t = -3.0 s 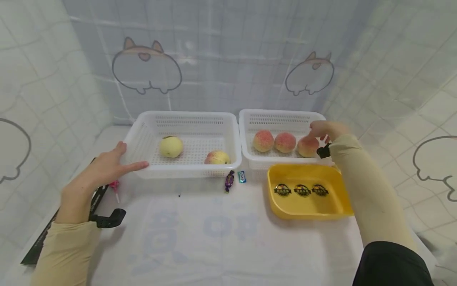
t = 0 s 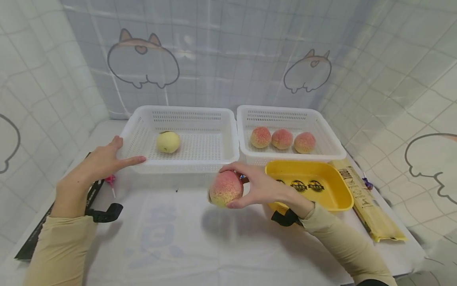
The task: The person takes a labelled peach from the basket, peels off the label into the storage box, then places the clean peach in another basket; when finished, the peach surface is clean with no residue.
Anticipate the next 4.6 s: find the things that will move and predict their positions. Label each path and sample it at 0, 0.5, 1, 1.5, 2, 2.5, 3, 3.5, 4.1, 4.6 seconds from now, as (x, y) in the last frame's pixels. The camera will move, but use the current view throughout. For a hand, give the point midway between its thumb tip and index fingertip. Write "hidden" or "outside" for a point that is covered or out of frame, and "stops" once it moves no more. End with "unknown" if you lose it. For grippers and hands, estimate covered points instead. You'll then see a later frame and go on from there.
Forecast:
pink and yellow peach: (226, 188) (219, 206) (228, 213) (225, 206) (222, 202) stops
black and gold sticker label: hidden hidden (221, 206) (223, 202) (225, 197) (225, 198) (224, 196) (261, 173) (286, 199) (283, 199)
left hand: (121, 147) (121, 146) (120, 146) (132, 144) (198, 192) (216, 202) (215, 200) stops
right hand: (218, 191) (213, 208) (218, 210) (217, 209) (216, 205) (220, 203) (218, 192) (254, 178) (282, 196) (277, 198)

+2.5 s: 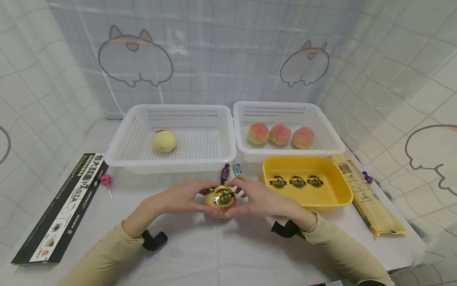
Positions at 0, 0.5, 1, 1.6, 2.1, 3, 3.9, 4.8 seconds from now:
pink and yellow peach: (222, 202) (221, 202) (220, 202) (221, 202) (220, 202) (220, 202) (213, 204) (243, 161)
black and gold sticker label: (223, 197) (221, 196) (259, 171) (285, 196) (283, 197) hidden (283, 198) (283, 198)
left hand: (214, 201) (213, 200) (210, 200) (210, 201) (210, 201) (210, 201) (122, 149) (117, 149)
right hand: (218, 203) (215, 191) (252, 176) (281, 193) (276, 195) (237, 192) (207, 213) (231, 165)

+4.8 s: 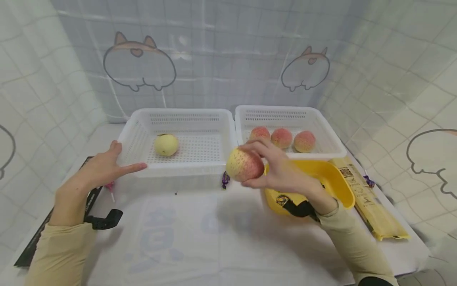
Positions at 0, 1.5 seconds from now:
pink and yellow peach: (244, 164) (256, 147)
right hand: (233, 168) (245, 144)

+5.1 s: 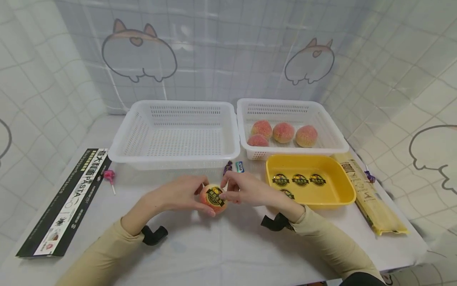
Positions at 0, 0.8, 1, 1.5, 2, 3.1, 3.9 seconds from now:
pale yellow and orange peach: (214, 199) (214, 199) (215, 200) (214, 199) (213, 200) (213, 199) (220, 184)
black and gold sticker label: (215, 196) (218, 198) (218, 198) (277, 180) (309, 197) stops
left hand: (204, 205) (209, 203) (209, 203) (208, 202) (207, 203) (207, 202) (127, 144)
right hand: (215, 196) (213, 194) (214, 193) (267, 178) (300, 194) (227, 196) (212, 192)

